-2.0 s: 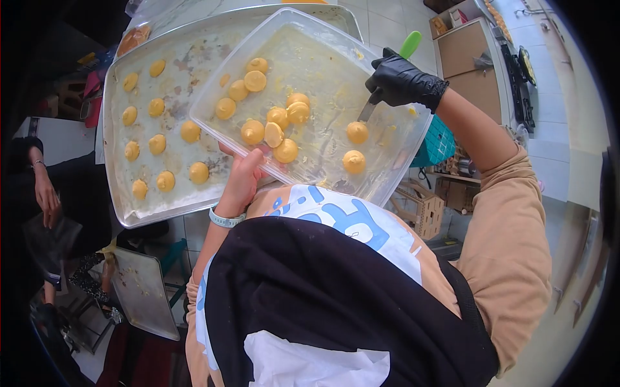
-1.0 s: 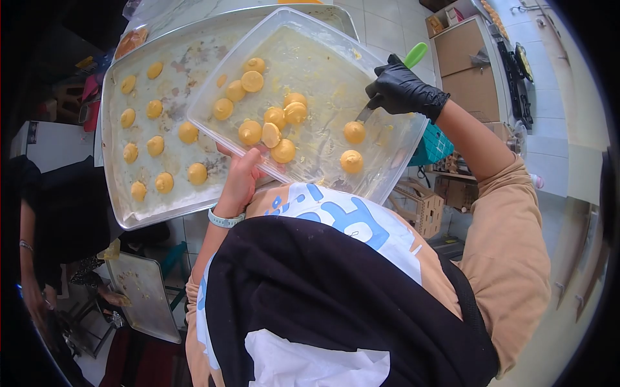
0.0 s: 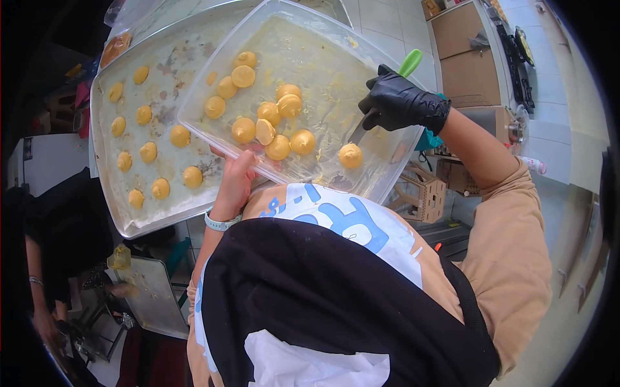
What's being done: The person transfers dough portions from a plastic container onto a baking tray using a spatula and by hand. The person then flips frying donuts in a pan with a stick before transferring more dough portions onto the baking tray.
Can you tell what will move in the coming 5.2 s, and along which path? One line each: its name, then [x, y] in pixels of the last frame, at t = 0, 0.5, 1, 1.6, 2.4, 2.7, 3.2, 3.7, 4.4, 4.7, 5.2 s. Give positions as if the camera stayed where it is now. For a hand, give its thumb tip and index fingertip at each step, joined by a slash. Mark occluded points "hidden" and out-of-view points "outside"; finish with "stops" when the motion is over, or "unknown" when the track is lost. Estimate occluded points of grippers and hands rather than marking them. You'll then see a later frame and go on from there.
clear plastic container: [300, 99] [299, 101] [297, 102] [299, 103] [302, 103] [300, 103] [299, 99] [261, 73] [240, 101] [243, 86] [286, 88]
green-handled spatula: [383, 99] [376, 95] [368, 93] [382, 103] [396, 102] [401, 123] [395, 52] [506, 25] [389, 93] [342, 126] hidden
yellow dough portion: [302, 142] [302, 144] [301, 146] [302, 147] [303, 141] [302, 141] [302, 131] [254, 103] [230, 140] [231, 142] [267, 132]
yellow dough portion: [351, 156] [350, 158] [349, 160] [350, 161] [352, 154] [350, 154] [301, 158] [262, 135] [243, 174] [244, 173] [268, 165]
yellow dough portion: [289, 92] [289, 93] [287, 95] [290, 95] [289, 92] [287, 90] [284, 84] [219, 50] hidden hidden hidden
yellow dough portion: [290, 105] [291, 107] [290, 109] [292, 109] [289, 105] [289, 103] [286, 96] [223, 66] [191, 103] hidden hidden
yellow dough portion: [268, 113] [268, 114] [267, 115] [269, 116] [268, 113] [267, 111] [266, 106] [203, 84] [178, 123] hidden hidden
left hand: [252, 153]/[260, 144] [252, 157]/[256, 141] [254, 153]/[259, 138] [253, 152]/[259, 138] [256, 153]/[261, 140] [252, 152]/[261, 145] [256, 144]/[247, 131] [185, 148]/[189, 115] [159, 196]/[156, 166] [168, 189]/[168, 158] [188, 152]/[201, 127]
right hand: [371, 123]/[378, 118] [367, 127]/[371, 118] [360, 127]/[365, 119] [368, 134]/[376, 127] [384, 129]/[391, 121] [377, 148]/[385, 140] [372, 52]/[373, 49] [504, 13]/[500, 6] [248, 81]/[198, 60] [226, 125]/[187, 122] [251, 120]/[220, 105]

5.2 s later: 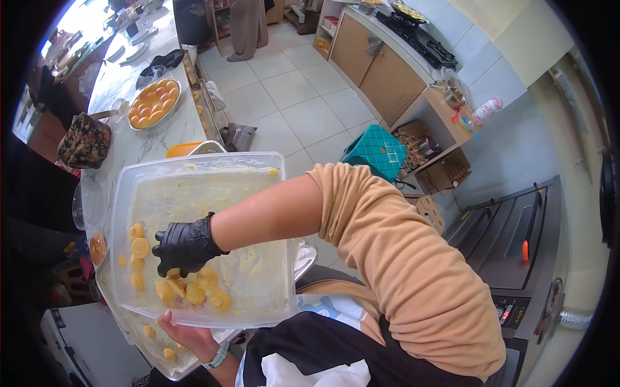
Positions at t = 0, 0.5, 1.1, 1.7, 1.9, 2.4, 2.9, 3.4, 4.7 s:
clear plastic container: [203, 240] [201, 228] [221, 93] [269, 14] [289, 3] outside outside outside outside
yellow dough portion: [207, 278] [213, 204] [230, 120] [267, 22] [284, 10] [296, 4] outside outside outside
yellow dough portion: [220, 300] [225, 289] [248, 135] [272, 29] [286, 15] [298, 8] outside outside outside
yellow dough portion: hidden hidden [211, 96] [263, 12] [283, 1] outside outside outside outside
yellow dough portion: hidden hidden [212, 105] [262, 15] [281, 3] outside outside outside outside
yellow dough portion: hidden hidden [207, 111] [257, 15] [276, 2] outside outside outside outside
ring donut: hidden hidden hidden hidden hidden [408, 0] [408, 0] [408, 0] outside
left hand: [162, 312]/[165, 292] [169, 309]/[168, 288] [207, 134]/[198, 138] [251, 15]/[246, 20] outside/[266, 5] outside outside outside outside
right hand: [188, 278]/[166, 276] [189, 259]/[163, 236] [390, 56]/[386, 51] [378, 20]/[380, 17] [383, 25]/[387, 23] [382, 27]/[384, 28] [380, 25]/[380, 27] outside [418, 4]/[420, 6]

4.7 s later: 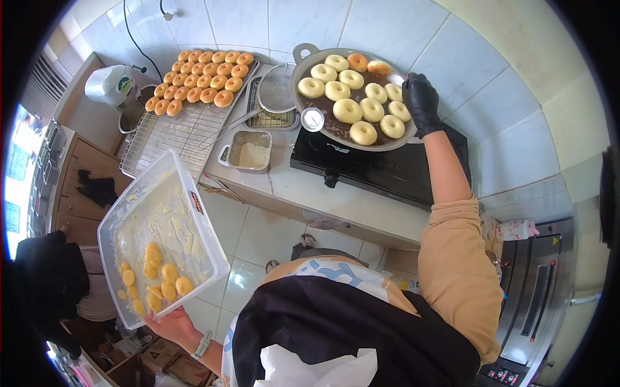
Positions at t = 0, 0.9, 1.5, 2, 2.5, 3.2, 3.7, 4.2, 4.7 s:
clear plastic container: [162, 239] [163, 233] [167, 231] [167, 236] [167, 236] [168, 245] stops
thin wooden stick: [392, 74] [412, 98] [401, 79] [378, 86] [385, 69] [353, 61] [344, 64] [362, 89] [381, 86]
yellow dough portion: [150, 270] [149, 263] [152, 261] [155, 266] [154, 267] [158, 274] stops
ring donut: [393, 92] [399, 85] [406, 83] stops
ring donut: [351, 79] [351, 79] [351, 79] [353, 76] [366, 82] stops
ring donut: [324, 73] [324, 73] [324, 73] [324, 73] [324, 73] [324, 73] [308, 73] [326, 69] [326, 69]
ring donut: [311, 87] [311, 87] [311, 87] [311, 87] [311, 87] [311, 87] [311, 87] [318, 100] [323, 84]
right hand: [407, 81]/[411, 82] [428, 98]/[433, 103] [413, 82]/[416, 83] [393, 86]/[395, 85] [394, 67]/[398, 68] [368, 63]/[371, 64] [374, 59]/[373, 61] [376, 80]/[379, 86] [395, 80]/[396, 82]

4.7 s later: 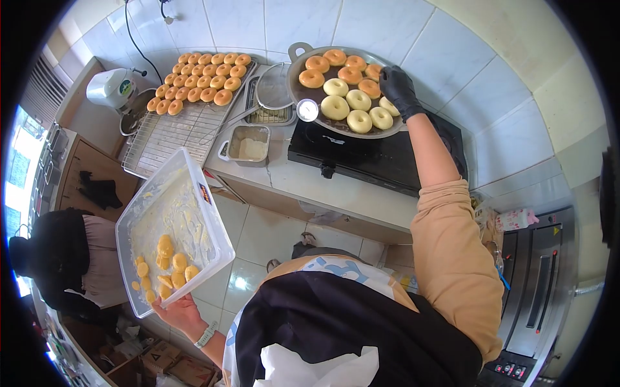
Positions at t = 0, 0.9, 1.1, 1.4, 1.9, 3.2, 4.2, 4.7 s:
clear plastic container: [173, 233] [177, 232] [178, 232] [179, 227] [186, 218] hidden [198, 204] [176, 216]
thin wooden stick: [370, 78] [362, 88] [372, 98] [372, 96] [395, 98] [415, 121] [430, 106] [421, 154]
yellow dough portion: [179, 262] [183, 261] [184, 263] [184, 258] [189, 252] hidden [198, 240] [178, 252]
yellow dough portion: [192, 274] [195, 272] [196, 276] [197, 272] [203, 267] hidden [209, 259] [192, 269]
yellow dough portion: [165, 241] [168, 238] [171, 240] [170, 236] [175, 226] hidden [186, 210] [165, 224]
yellow dough portion: [166, 251] [169, 248] [170, 249] [170, 245] [176, 236] hidden [185, 222] [165, 235]
yellow dough portion: [164, 261] [166, 259] [168, 261] [166, 257] [170, 248] hidden [178, 233] [158, 245]
ring donut: [358, 100] [351, 94] [353, 97] [352, 89] stops
right hand: [383, 73]/[385, 74] [377, 81]/[380, 83] [392, 84]/[394, 88] [396, 88]/[394, 91] [418, 93]/[422, 95] [437, 120]/[438, 123] [446, 110]/[449, 112] [445, 178]/[445, 174]

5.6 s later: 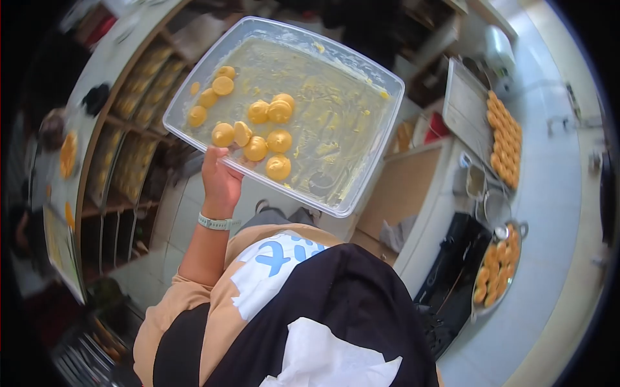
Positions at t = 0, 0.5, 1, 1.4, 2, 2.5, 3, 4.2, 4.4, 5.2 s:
clear plastic container: [286, 114] [334, 76] [223, 168] [86, 185] [24, 189] [20, 164] [28, 127] [28, 148] [26, 155] [27, 195]
yellow dough portion: [279, 141] [352, 120] [282, 170] [125, 177] [32, 204] [25, 176] [35, 137] [33, 158] [34, 158] [36, 206]
yellow dough portion: [278, 167] [370, 150] [313, 167] [152, 160] [41, 201] [31, 177] [40, 141] [43, 157] [42, 159] [44, 206]
yellow dough portion: [284, 101] [326, 74] [236, 147] [97, 176] [70, 53] [74, 50] stops
yellow dough portion: [280, 111] [319, 89] [174, 113] [90, 151] [36, 193] [33, 159] [50, 118] [97, 18] stops
yellow dough portion: [259, 112] [273, 99] [225, 206] [146, 239] [57, 241] [46, 207] [55, 172] [50, 204] [54, 199] [43, 96]
left hand: [222, 150]/[231, 129] [326, 158]/[285, 133] [315, 234]/[281, 237] [150, 244]/[138, 257] [30, 255]/[31, 248] unknown
right hand: [437, 294]/[440, 299] [388, 93]/[369, 45] [258, 146]/[223, 157] [93, 160]/[73, 178] [64, 60]/[58, 53] unknown

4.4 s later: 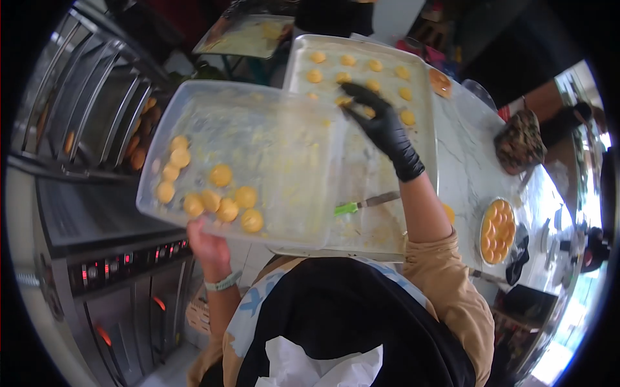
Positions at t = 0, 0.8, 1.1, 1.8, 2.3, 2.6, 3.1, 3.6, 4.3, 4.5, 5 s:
clear plastic container: [242, 164] [209, 188] [184, 195] [224, 171] [200, 183] [187, 180] [233, 169] [237, 167] [216, 160] stops
yellow dough portion: [246, 196] [210, 224] [187, 228] [232, 210] [337, 109] [336, 131] hidden hidden [344, 131] stops
yellow dough portion: [252, 221] [216, 247] [197, 247] [229, 233] [203, 239] [194, 238] [232, 230] [250, 215] [373, 137] [374, 137] [378, 137]
yellow dough portion: [221, 175] [311, 91] [308, 127] stops
left hand: [196, 220]/[198, 200] [168, 250]/[168, 230] [151, 259]/[152, 240] [184, 225]/[184, 205] [154, 242]/[157, 222] [148, 246]/[151, 226] [189, 214]/[188, 197] [180, 216]/[183, 197] [163, 218]/[167, 203] stops
right hand: [343, 114]/[346, 86] [285, 106]/[295, 83] [295, 138]/[300, 118] [243, 222]/[219, 204] [326, 121]/[335, 103] [328, 141]/[336, 121] [251, 239]/[225, 232] [255, 229]/[246, 199] [367, 143]/[376, 124] [349, 139]/[356, 117] [344, 137]/[351, 116]

